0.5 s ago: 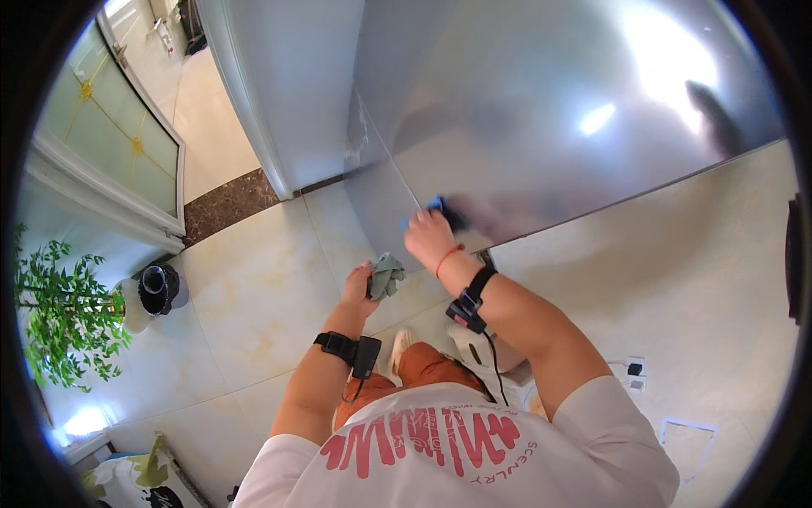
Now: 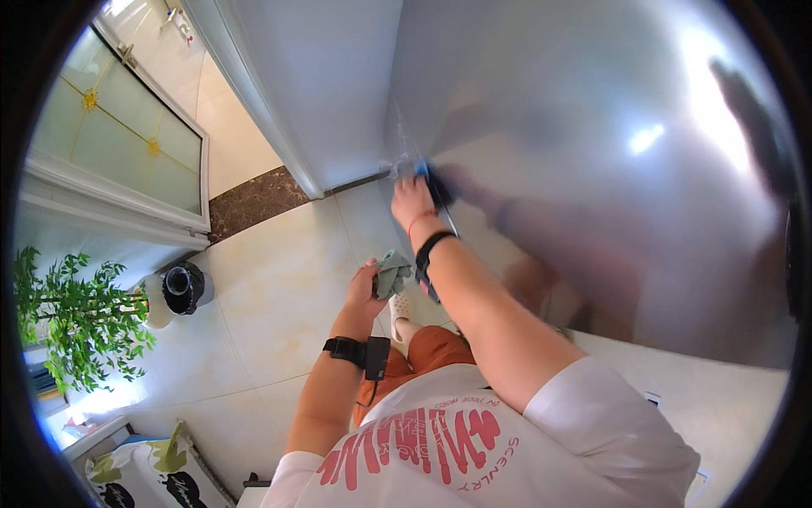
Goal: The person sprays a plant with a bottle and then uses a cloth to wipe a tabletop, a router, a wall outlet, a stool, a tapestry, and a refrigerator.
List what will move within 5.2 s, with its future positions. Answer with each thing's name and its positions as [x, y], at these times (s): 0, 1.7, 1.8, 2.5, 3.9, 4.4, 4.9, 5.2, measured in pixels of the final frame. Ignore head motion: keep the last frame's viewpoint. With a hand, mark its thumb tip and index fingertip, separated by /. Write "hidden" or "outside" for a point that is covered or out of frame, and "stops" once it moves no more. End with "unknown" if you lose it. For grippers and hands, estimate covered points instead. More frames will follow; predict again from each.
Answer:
blue cloth: [420, 171] [422, 220] [440, 217] [436, 219] [506, 306] [481, 254] [459, 238] [470, 250]
gray-green cloth: [392, 273] [368, 249] [378, 242] [372, 255] [434, 305] [421, 286] [425, 282] [424, 271]
left hand: [384, 260]/[387, 252] [361, 246]/[364, 241] [369, 239]/[371, 235] [361, 239]/[371, 238] [431, 287]/[440, 290] [415, 265]/[424, 270] [409, 278]/[401, 267] [415, 279]/[411, 275]
right hand: [412, 194]/[415, 186] [428, 237]/[427, 235] [437, 233]/[436, 231] [436, 246]/[440, 242] [479, 322]/[481, 314] [461, 280]/[461, 272] [461, 244]/[461, 241] [463, 244]/[462, 240]

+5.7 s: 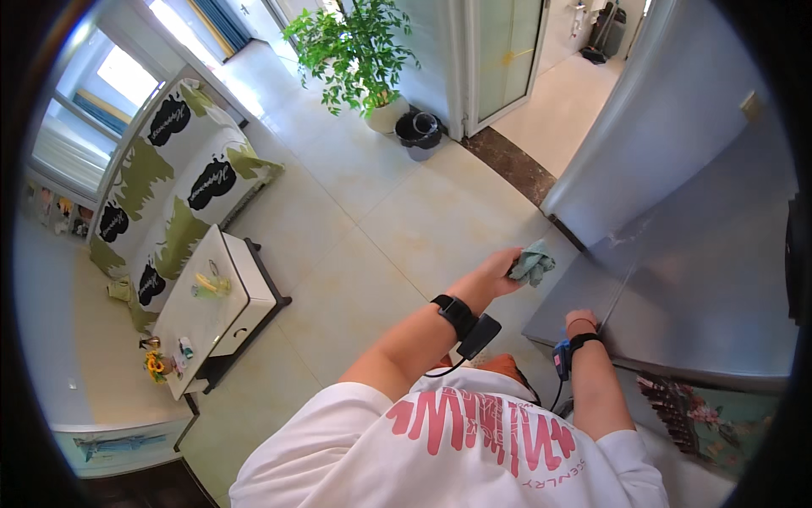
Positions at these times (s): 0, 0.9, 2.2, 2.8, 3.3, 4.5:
blue cloth: [518, 285] [375, 155] [313, 58] [366, 16] [363, 26] [360, 94]
gray-green cloth: [532, 265] [348, 158] [332, 74] [342, 63] [348, 64] [360, 108]
left hand: [527, 249]/[537, 249] [336, 149]/[342, 143] [321, 69]/[323, 68] [333, 49]/[339, 56] [327, 54]/[328, 65] [350, 101]/[346, 106]
right hand: [573, 324]/[575, 320] [363, 144]/[361, 150] [320, 56]/[314, 56] [366, 11]/[356, 9] [370, 30]/[363, 28] [364, 94]/[358, 94]

